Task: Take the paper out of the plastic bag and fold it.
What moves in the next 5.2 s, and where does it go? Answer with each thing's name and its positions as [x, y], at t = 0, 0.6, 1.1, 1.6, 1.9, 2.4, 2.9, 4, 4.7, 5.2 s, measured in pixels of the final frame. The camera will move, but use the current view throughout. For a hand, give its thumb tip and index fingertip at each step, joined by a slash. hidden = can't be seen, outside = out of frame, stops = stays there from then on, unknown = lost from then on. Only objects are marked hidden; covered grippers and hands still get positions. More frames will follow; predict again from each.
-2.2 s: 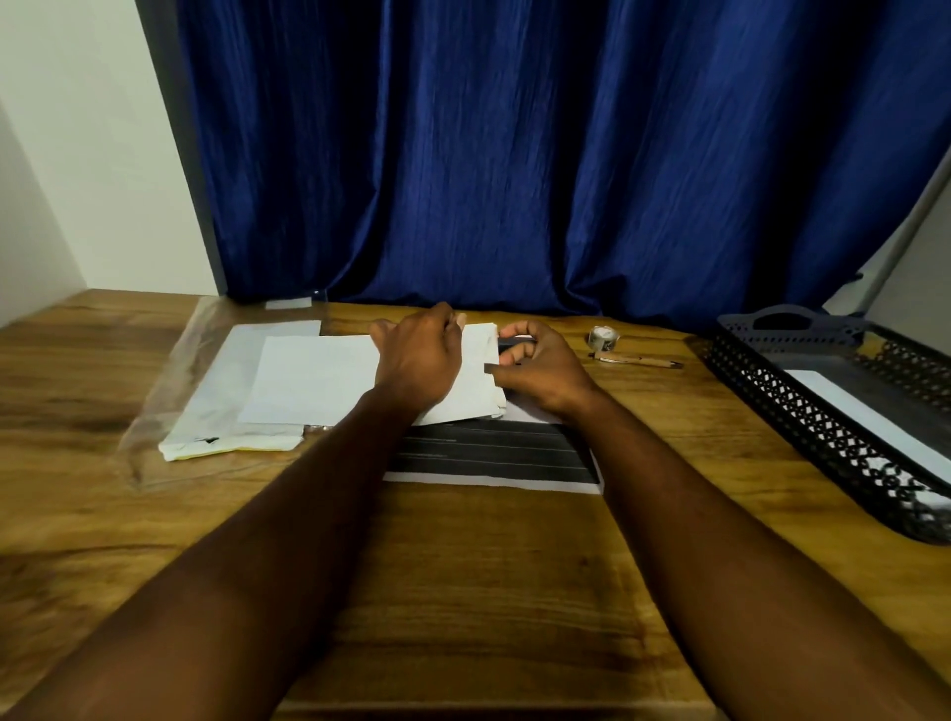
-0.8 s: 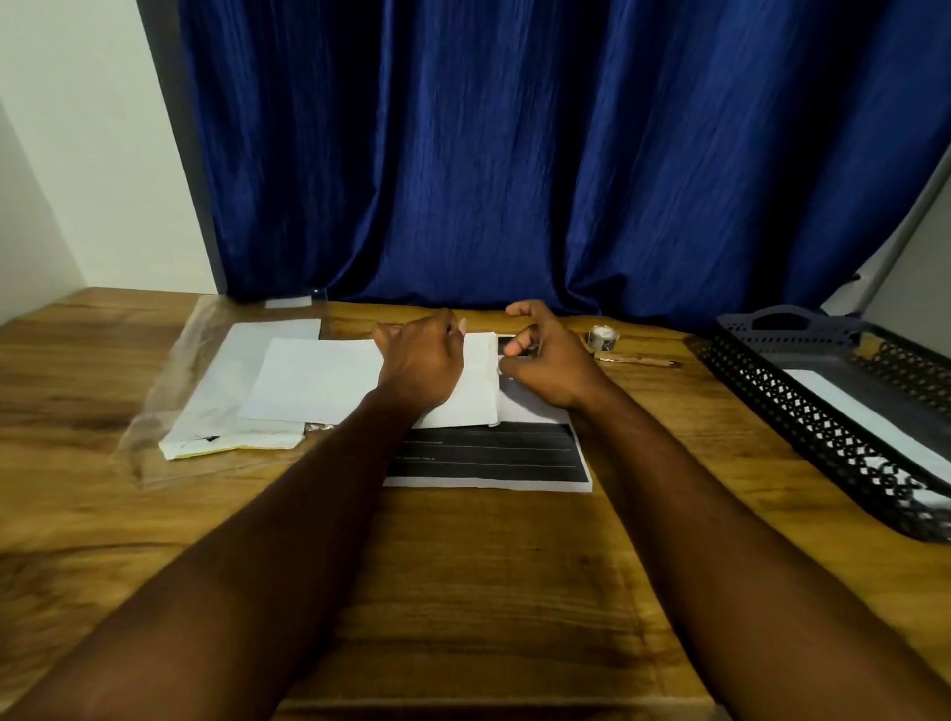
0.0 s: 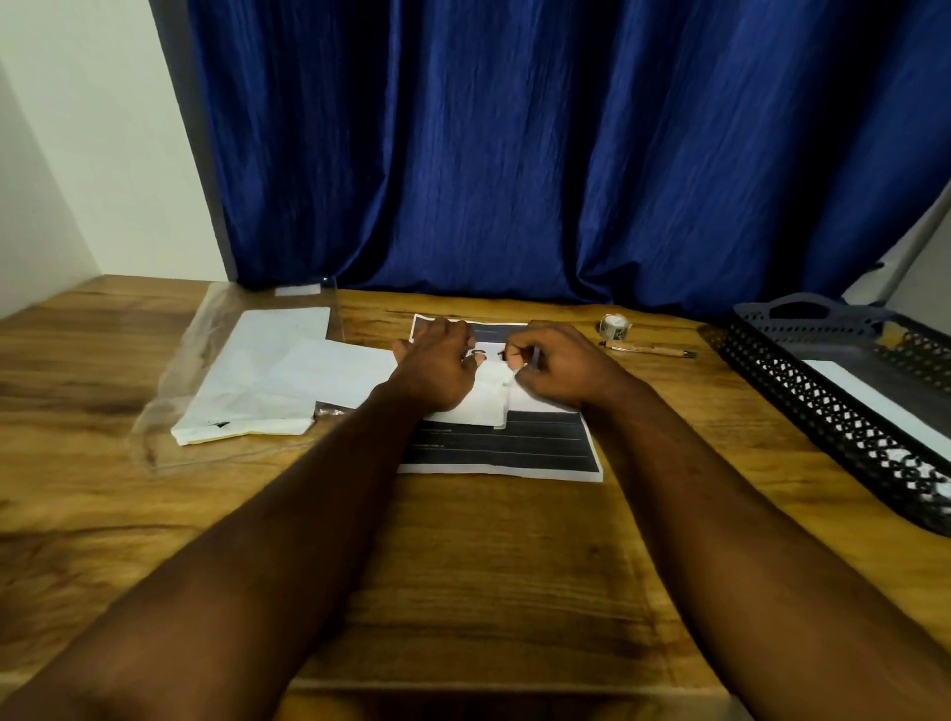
white envelope: [383, 379] [384, 379] [384, 379] [383, 381] [382, 381] [382, 383] [384, 380] [386, 382] [450, 327] [477, 371]
left hand: [481, 351]/[474, 332] [479, 356]/[485, 345] [476, 355]/[486, 353] [498, 394]/[501, 373] [490, 403]/[496, 372] [478, 374]/[498, 361] [487, 368]/[499, 360] [486, 346]/[456, 353] [495, 317]/[486, 284] [516, 401]/[514, 386]
right hand: [522, 373]/[513, 374] [534, 384]/[505, 372] [520, 392]/[504, 389] [533, 395]/[510, 391] [519, 396]/[509, 389] [503, 379]/[495, 366] [502, 388]/[502, 372] [514, 355]/[514, 338] [566, 309]/[564, 301] [603, 376]/[579, 379]

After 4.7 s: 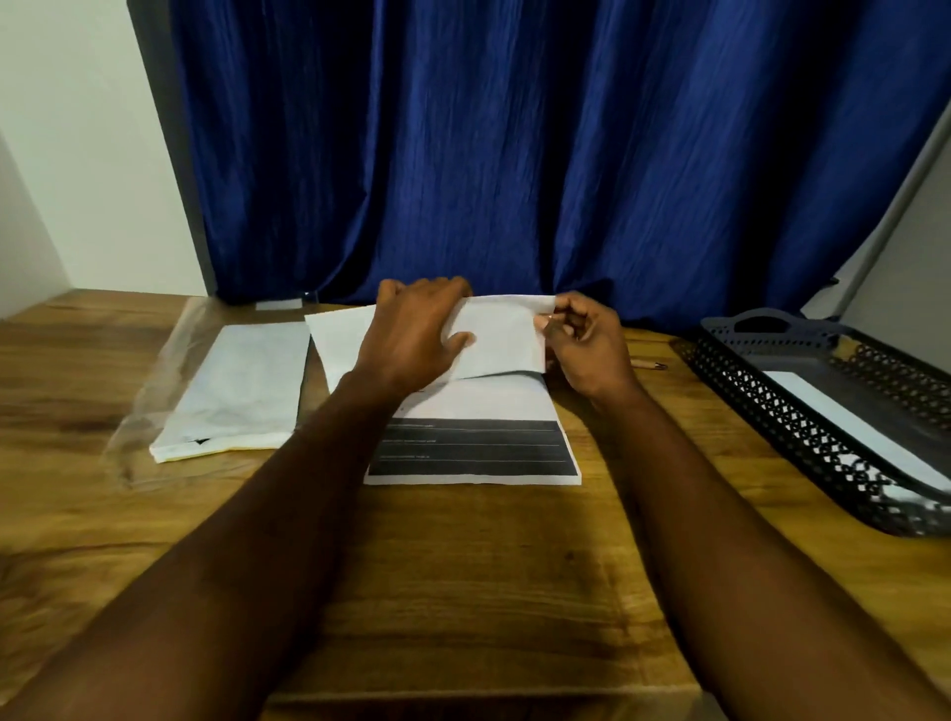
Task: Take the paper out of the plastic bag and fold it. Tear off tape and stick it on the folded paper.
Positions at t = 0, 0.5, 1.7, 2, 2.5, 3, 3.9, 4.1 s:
white envelope: [431, 340] [458, 383] stops
small roll of printed tape: [588, 341] [588, 341] [586, 340] [588, 323] [502, 319] [490, 322] [493, 340] [501, 341]
left hand: [475, 330]/[466, 299] [496, 412]/[494, 397] [527, 380]/[508, 370] [520, 375]/[504, 361] [499, 343]/[478, 309] [485, 335]/[480, 315] [487, 337]/[488, 327] [494, 341]/[495, 325]
right hand: [543, 323]/[542, 314] [580, 386]/[557, 390] [576, 352]/[593, 339] [576, 336]/[589, 329] [505, 340]/[504, 335] [499, 343]/[494, 339] [515, 334]/[507, 336] [529, 322]/[519, 325]

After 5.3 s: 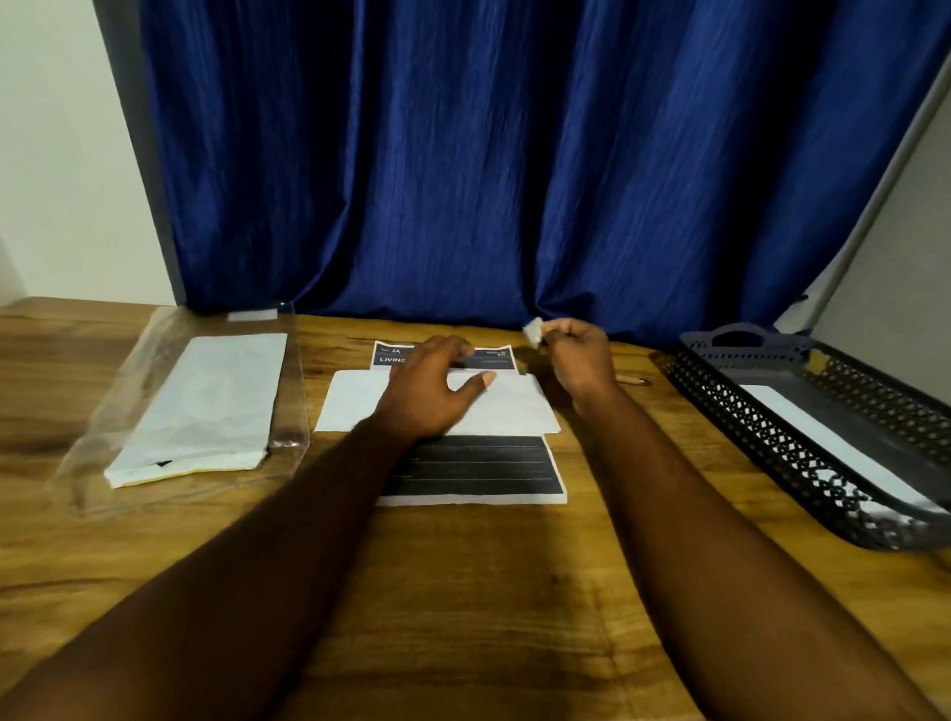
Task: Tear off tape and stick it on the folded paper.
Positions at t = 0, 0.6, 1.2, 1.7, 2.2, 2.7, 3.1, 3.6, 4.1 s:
white envelope: [437, 401] [438, 402] [433, 406] [411, 418] [398, 400] [394, 402] stops
small roll of printed tape: [536, 333] [559, 346] hidden hidden hidden hidden hidden hidden hidden
stamp-like piece of tape: hidden hidden [518, 358] [503, 354] [487, 330] [480, 329] [479, 330] [475, 333] [474, 337]
left hand: [492, 371]/[474, 349] [512, 396]/[491, 362] [510, 414]/[491, 366] [467, 368]/[468, 368] [464, 328]/[465, 345] [459, 323]/[463, 340] [462, 324]/[470, 340] [456, 322]/[460, 346] [467, 325]/[462, 348]
right hand: [547, 331]/[538, 331] [566, 344]/[563, 343] [531, 354]/[522, 357] [510, 344]/[505, 351] [505, 335]/[494, 326] [499, 342]/[490, 326] [500, 340]/[489, 324] [494, 345]/[481, 335] [489, 347]/[475, 334]

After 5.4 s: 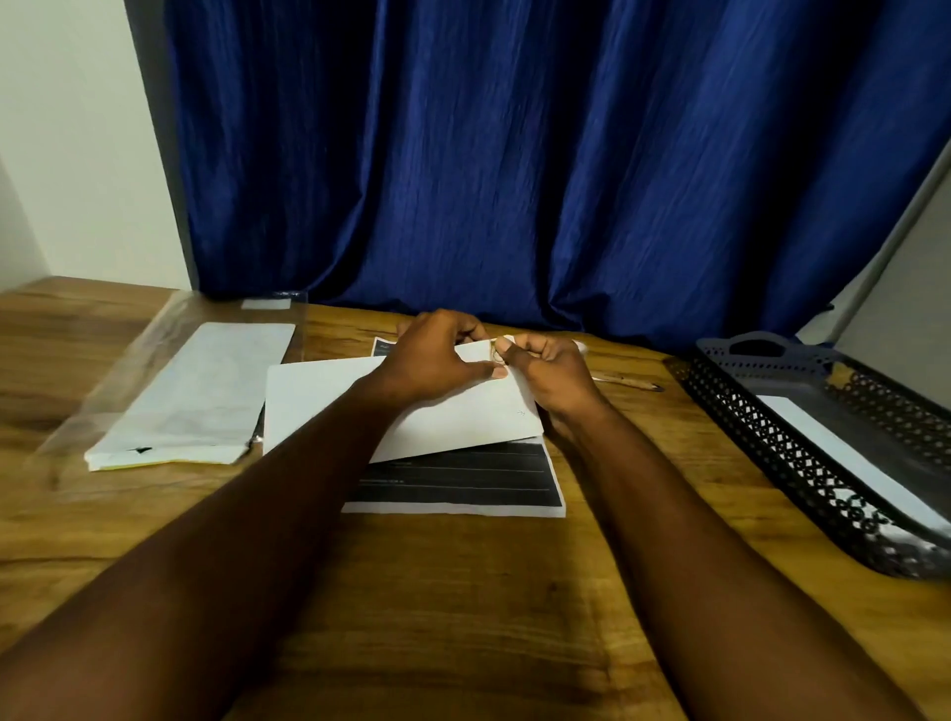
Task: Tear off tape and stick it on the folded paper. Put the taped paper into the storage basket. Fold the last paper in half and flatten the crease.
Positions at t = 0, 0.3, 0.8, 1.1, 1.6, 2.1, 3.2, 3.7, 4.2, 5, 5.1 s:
white envelope: [401, 403] [401, 403] [410, 402] [469, 335] [472, 323] [508, 353] [863, 421] [822, 451] [827, 452] [836, 453] [836, 453]
printed WS 17 sheet: [453, 458] [453, 458] [453, 458] [453, 458] [453, 458] [453, 458] [453, 458] [453, 458] [453, 458] [432, 415] [426, 414]
stamp-like piece of tape: [501, 349] [501, 347] [505, 350] [561, 331] [562, 336] [570, 427] [948, 487] hidden hidden hidden hidden
left hand: [504, 370]/[492, 355] [507, 366]/[489, 352] [507, 374]/[483, 329] [492, 349]/[467, 305] [450, 321]/[436, 324] [478, 341]/[471, 325] [771, 387]/[752, 416] [778, 392]/[752, 425] [709, 372]/[692, 390] [420, 366]/[395, 331] [418, 363]/[396, 316]
right hand: [502, 343]/[492, 350] [503, 340]/[495, 346] [502, 347]/[500, 347] [552, 330]/[554, 330] [556, 338]/[547, 334] [546, 338]/[537, 351] [916, 415]/[894, 413] [850, 457]/[857, 432] [742, 377]/[736, 375] [479, 374]/[496, 372] [481, 373]/[496, 371]

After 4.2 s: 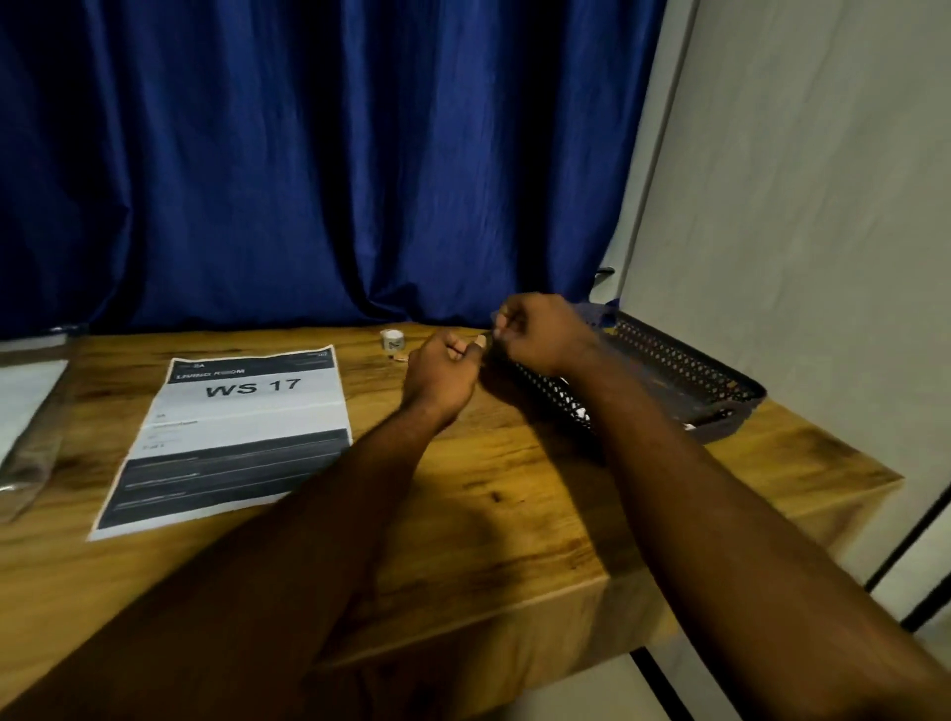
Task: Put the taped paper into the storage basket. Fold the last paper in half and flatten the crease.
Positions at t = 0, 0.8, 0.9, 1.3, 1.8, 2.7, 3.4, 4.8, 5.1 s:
printed WS 17 sheet: [241, 425] [248, 424] [245, 425] [246, 420] [246, 431] [250, 432] [270, 428] [259, 412] [258, 406]
left hand: [479, 338]/[471, 356] [218, 381]/[188, 351] [215, 379]/[186, 335] [193, 376]/[165, 326] [171, 400]/[205, 384] [236, 388]/[239, 385] [250, 392]/[224, 380] [227, 393]/[235, 393] [245, 389]/[240, 395]
right hand: [506, 337]/[501, 336] [282, 378]/[304, 373] [284, 377]/[304, 372] [289, 379]/[309, 357] [304, 379]/[282, 359] [239, 395]/[245, 371] [320, 382]/[329, 364] [316, 392]/[307, 390] [294, 371]/[298, 374]

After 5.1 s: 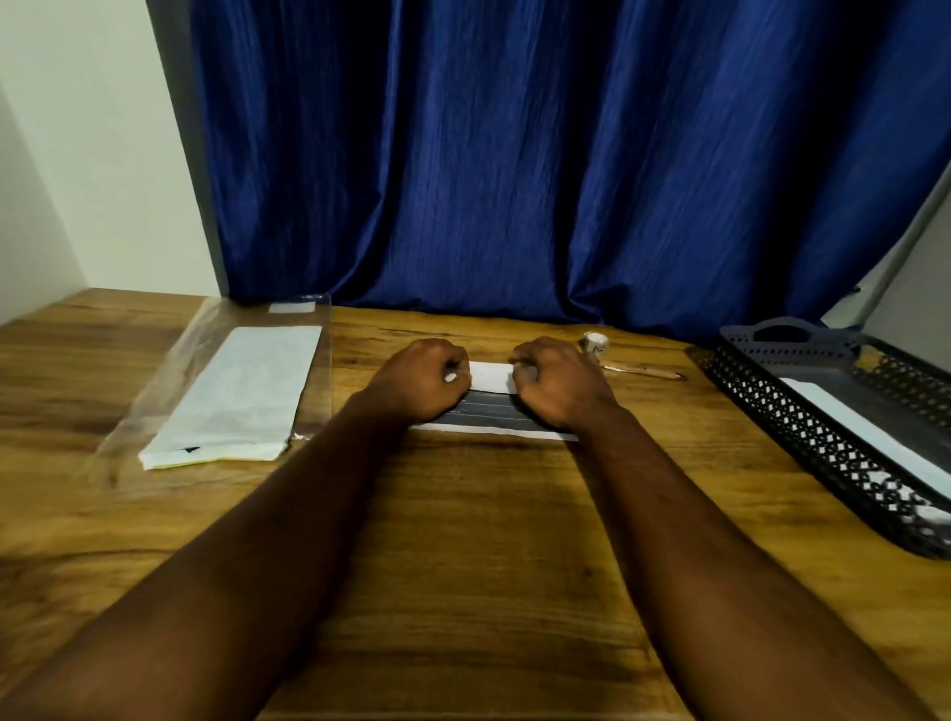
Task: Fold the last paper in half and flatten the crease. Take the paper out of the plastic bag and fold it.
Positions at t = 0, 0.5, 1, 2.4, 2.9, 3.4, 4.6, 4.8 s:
printed WS 17 sheet: [490, 395] [485, 391] [490, 385] [488, 383] [496, 381] [473, 383] [486, 396] [486, 396]
left hand: [473, 375]/[466, 379] [474, 374]/[453, 354] [469, 372]/[453, 331] [467, 377]/[465, 351] [454, 378]/[464, 350] [446, 351]/[437, 324] [230, 407]/[251, 395] [231, 397]/[250, 388]
right hand: [518, 364]/[514, 367] [496, 375]/[501, 362] [515, 370]/[541, 327] [479, 382]/[473, 359] [546, 382]/[540, 371] [479, 376]/[479, 361] [258, 439]/[249, 411] [260, 441]/[258, 425]

